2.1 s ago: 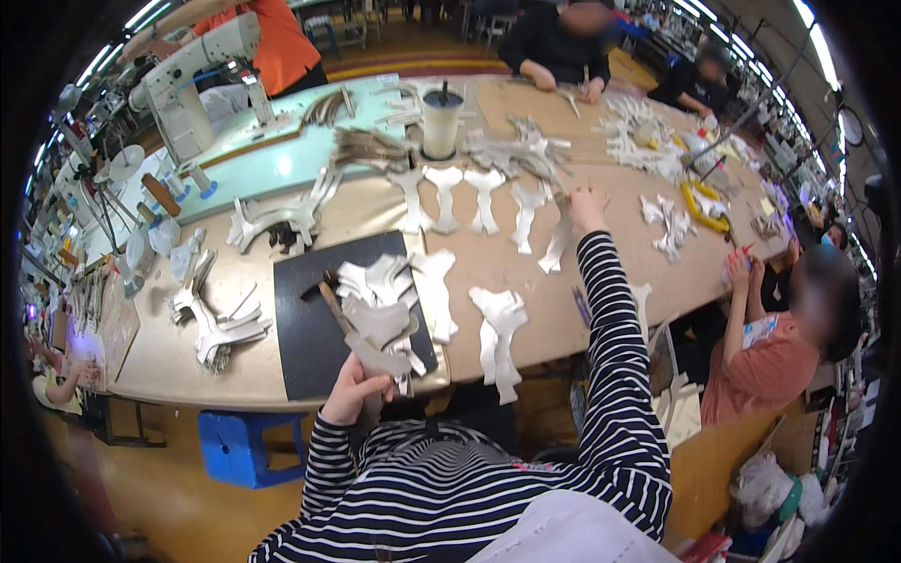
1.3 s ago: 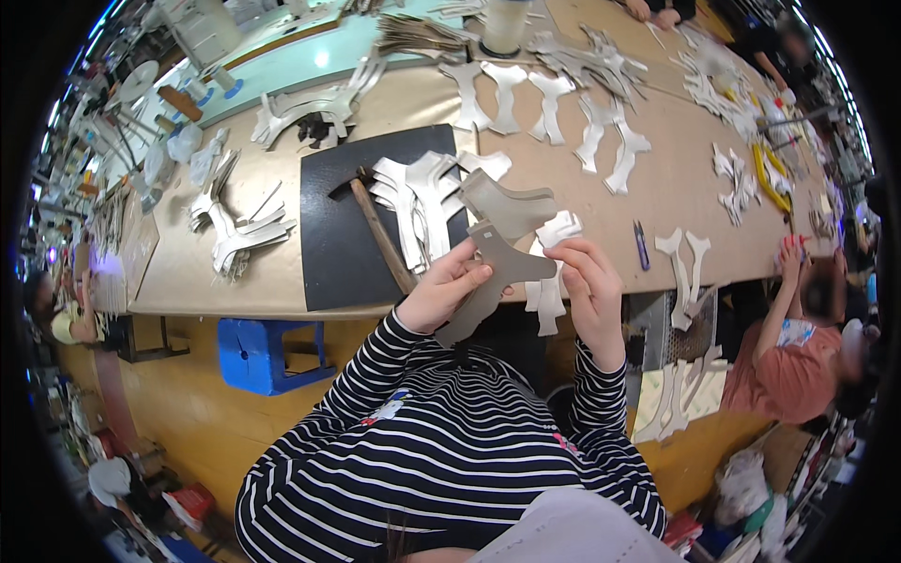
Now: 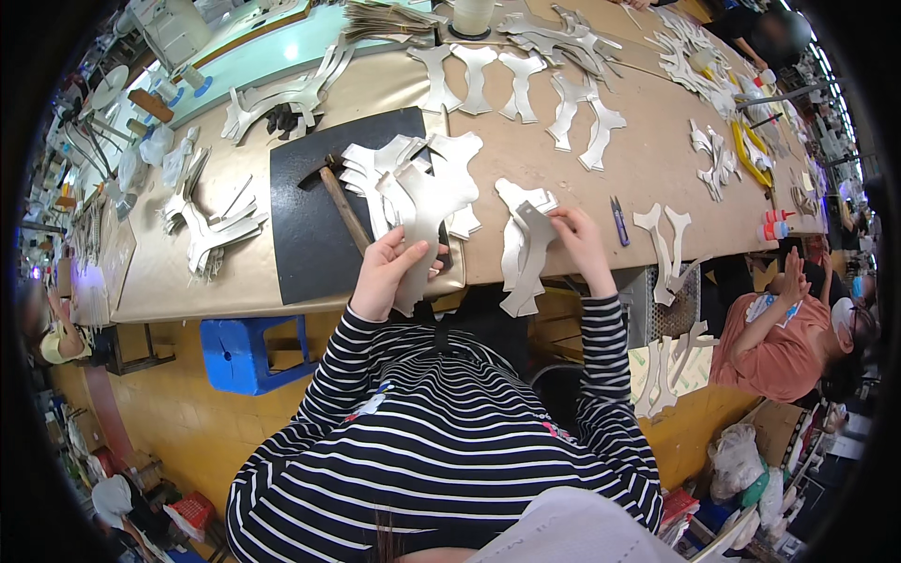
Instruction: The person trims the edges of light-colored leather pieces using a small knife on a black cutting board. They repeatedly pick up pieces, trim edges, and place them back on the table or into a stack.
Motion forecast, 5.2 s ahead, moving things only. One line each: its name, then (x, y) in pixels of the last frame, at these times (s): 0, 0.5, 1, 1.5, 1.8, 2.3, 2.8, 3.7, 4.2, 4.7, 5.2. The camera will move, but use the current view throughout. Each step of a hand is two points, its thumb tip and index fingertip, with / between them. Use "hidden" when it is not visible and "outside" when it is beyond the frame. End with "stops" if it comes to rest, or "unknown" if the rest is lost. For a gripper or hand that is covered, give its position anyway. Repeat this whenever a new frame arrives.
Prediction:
bunch of Y-shaped leather pieces: (427, 211) (391, 200) (420, 203) (408, 196) (407, 200) (418, 207) (461, 227) (496, 274) (472, 266) (466, 240) (484, 254)
Y-shaped cream leather piece: (535, 251) (541, 243) (516, 171) stops
small stack of cream leather pieces: (517, 232) (517, 232) (517, 232) (523, 230) (521, 224) (541, 221) (555, 221) (510, 264) hidden hidden hidden
Y-shaped cream leather piece: hidden hidden hidden hidden hidden hidden hidden hidden (521, 241) (524, 322) (517, 268)
left hand: (424, 243)/(431, 230) (391, 234)/(400, 222) (412, 245)/(422, 224) (401, 230)/(412, 213) (401, 239)/(411, 221) (418, 243)/(422, 220) (459, 258)/(473, 234) (484, 306)/(486, 289) (464, 294)/(480, 273) (458, 262)/(474, 257) (471, 271)/(486, 269)
right hand: (552, 228)/(551, 216) (556, 227)/(557, 215) (533, 170)/(535, 152) (517, 241)/(548, 232) (505, 244)/(538, 224) (532, 256)/(549, 230) (547, 251)/(600, 209) (501, 248)/(511, 211) (528, 254)/(539, 234) (578, 301)/(587, 285) (532, 271)/(536, 256)

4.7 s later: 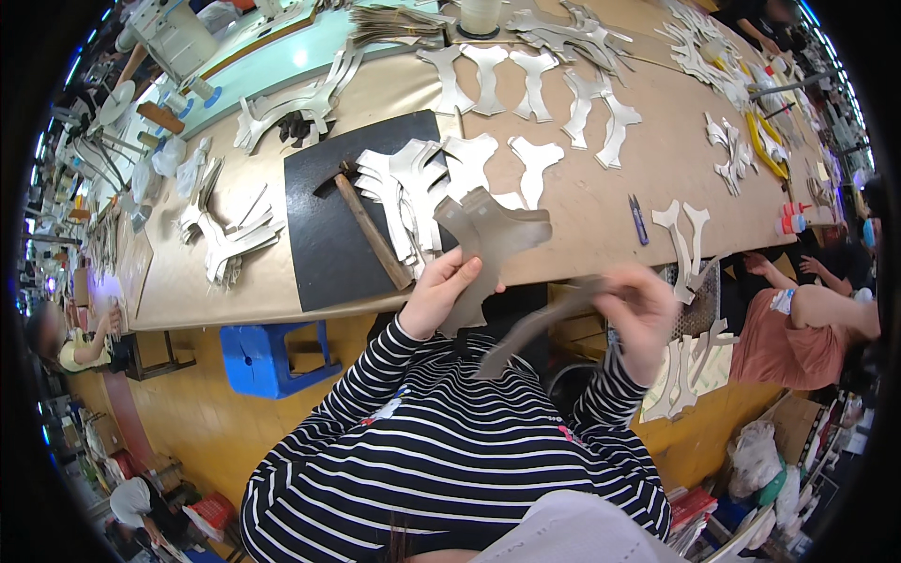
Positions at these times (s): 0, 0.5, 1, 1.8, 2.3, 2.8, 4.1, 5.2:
purple thread snips: (639, 221) (639, 221) (639, 221) (639, 221) (639, 221) (639, 221) (639, 221) (667, 282)
bunch of Y-shaped leather pieces: (486, 242) (503, 255) (454, 225) (490, 229) (483, 244) (495, 260) (427, 219) (625, 231)
Y-shaped cream leather piece: (542, 321) (533, 270) (589, 210) (585, 200) stops
Y-shaped cream leather piece: hidden hidden hidden (517, 265) (601, 326) (605, 215) (658, 156) (650, 152)
left hand: (479, 264)/(493, 258) (491, 272)/(506, 269) (445, 245)/(462, 245) (493, 282)/(508, 267) (486, 302)/(488, 279) (494, 301)/(484, 236) (427, 248)/(440, 234) (630, 237)/(635, 227)
right hand: (594, 300)/(602, 284) (549, 271)/(553, 257) (613, 180)/(611, 172) (528, 275)/(526, 255) (642, 256)/(638, 254) (641, 205)/(635, 191) (679, 139)/(674, 129) (658, 288)/(660, 284)

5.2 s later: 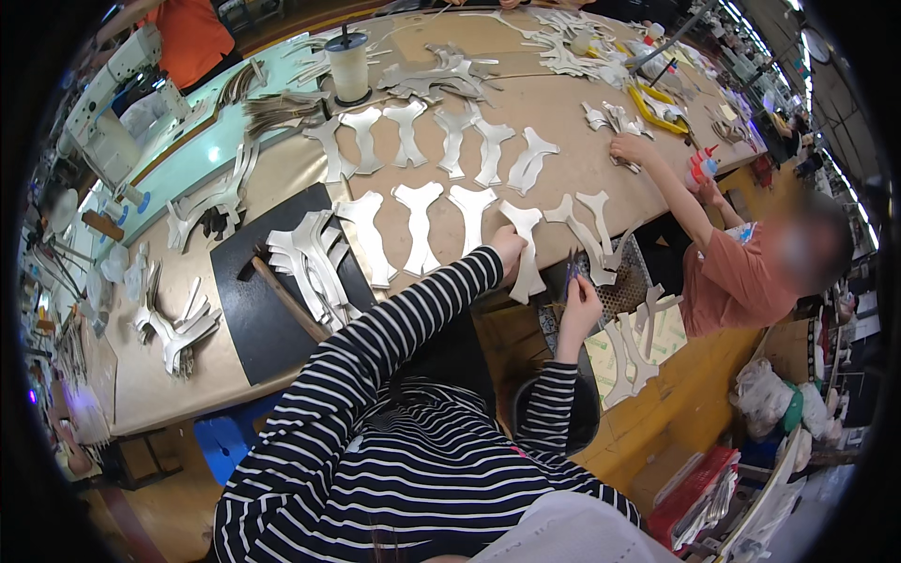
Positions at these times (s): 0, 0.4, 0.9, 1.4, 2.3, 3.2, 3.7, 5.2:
wooden-handled hammer: (287, 300) (287, 300) (270, 290) (210, 318) (200, 344) (207, 362) stops
purple thread snips: (574, 270) (533, 289) (463, 269) hidden hidden hidden hidden hidden
long forked cream leather piece: (580, 232) (580, 232) (580, 232) (580, 232) (597, 209) (607, 200) (648, 229) (226, 334)
long forked cream leather piece: (601, 222) (601, 222) (601, 222) (601, 222) (616, 214) (624, 205) (631, 260) (225, 306)
left hand: (531, 243)/(534, 232) (463, 275)/(466, 254) (296, 301)/(274, 278) (216, 335)/(206, 324) (203, 363)/(196, 354) (183, 350)/(177, 344) (183, 367)/(177, 359) (252, 336)/(243, 323)
right hand: (574, 280)/(576, 276) (546, 286)/(546, 276) (468, 270)/(466, 260) (591, 264)/(630, 232) (618, 241)/(625, 237) (624, 223)/(630, 226) (644, 235)/(645, 239) (291, 296)/(279, 286)

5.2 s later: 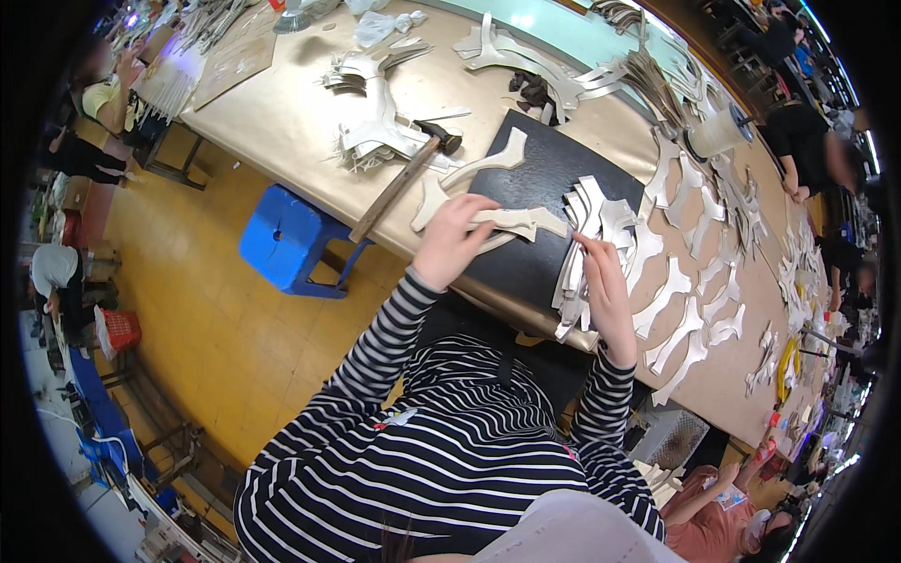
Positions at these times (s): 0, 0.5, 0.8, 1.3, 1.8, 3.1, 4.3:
long forked cream leather piece: (510, 221) (508, 203) (511, 215) (534, 138) (560, 309) (541, 331) (484, 260)
narrow curved leather strip: hidden hidden (530, 196) (559, 223) (575, 218) (567, 228) (537, 209)
left hand: (491, 227)/(494, 206) (505, 208)/(513, 183) (504, 215)/(515, 204) (544, 146)/(543, 136) (573, 321)/(575, 311) (551, 342)/(556, 336) (493, 265)/(507, 245)
right hand: (583, 258)/(576, 234) (565, 287)/(564, 255) (520, 233)/(526, 203) (612, 232)/(607, 205) (600, 313)/(588, 295) (577, 339)/(569, 327) (558, 340)/(554, 314)

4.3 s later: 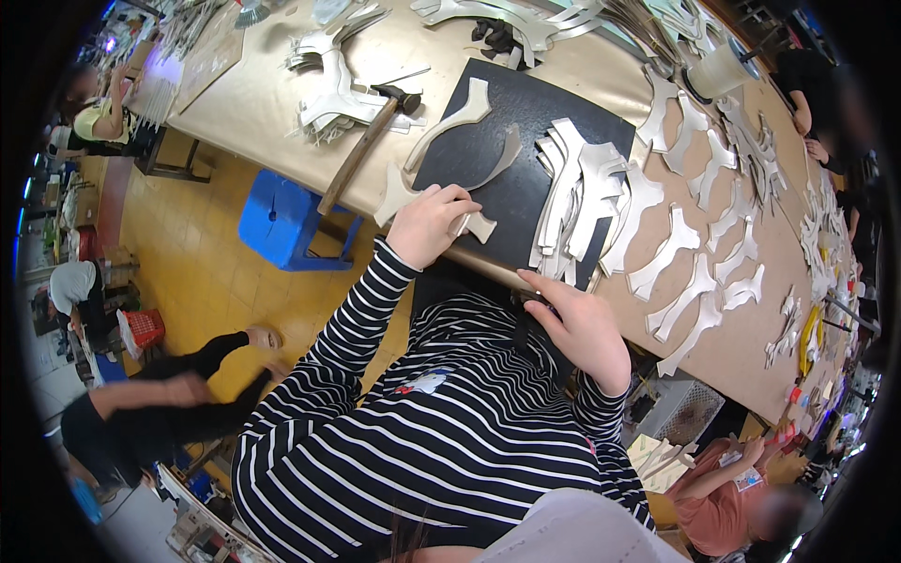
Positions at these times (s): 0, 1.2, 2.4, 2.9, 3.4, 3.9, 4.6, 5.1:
purple thread snips: hidden (571, 264) (666, 259) (655, 273) stops
long forked cream leather piece: (458, 220) (520, 268) (340, 270) (340, 363) (304, 173) (434, 194) (420, 208) (420, 208)
narrow curved leather strip: (503, 159) (490, 173) (490, 173) (489, 181) (508, 159) (554, 228) (557, 216) (541, 209)
left hand: (464, 224)/(477, 202) (551, 270)/(554, 249) (341, 225)/(343, 209) (319, 328)/(308, 314) (380, 144)/(381, 138) (430, 182)/(450, 149) (475, 220)/(495, 186) (478, 233)/(486, 212)
right hand: (531, 304)/(527, 274) (573, 274)/(565, 247) (658, 249)/(668, 239) (556, 181)/(534, 158) (525, 145)/(517, 144) (564, 225)/(576, 206) (546, 239)/(565, 217) (523, 238)/(540, 218)

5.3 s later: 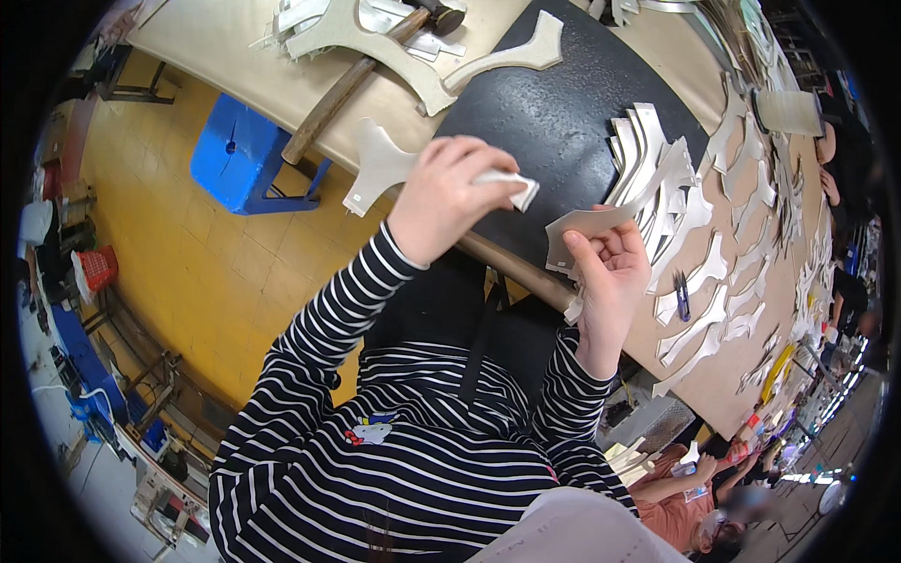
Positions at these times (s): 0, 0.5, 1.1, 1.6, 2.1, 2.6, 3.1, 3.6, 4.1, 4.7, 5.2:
long forked cream leather piece: (422, 169) (432, 121) (435, 125) stops
narrow curved leather strip: (612, 217) (551, 175) (534, 187) (528, 178) (528, 178) (531, 178) (533, 179) (532, 179) (537, 184) stops
left hand: (499, 204)/(519, 183) (488, 194)/(497, 176) (489, 186)/(504, 169) (494, 178)/(508, 157) (492, 173)/(503, 152) (489, 172)/(501, 153) (487, 170)/(497, 154) (485, 171)/(494, 155) (482, 174)/(490, 160) (482, 195)/(497, 182) (490, 161)/(503, 148)
right hand: (569, 232)/(592, 207) (540, 212)/(549, 200) (530, 219)/(541, 210) (531, 211)/(542, 203) (530, 212)/(542, 204) stops

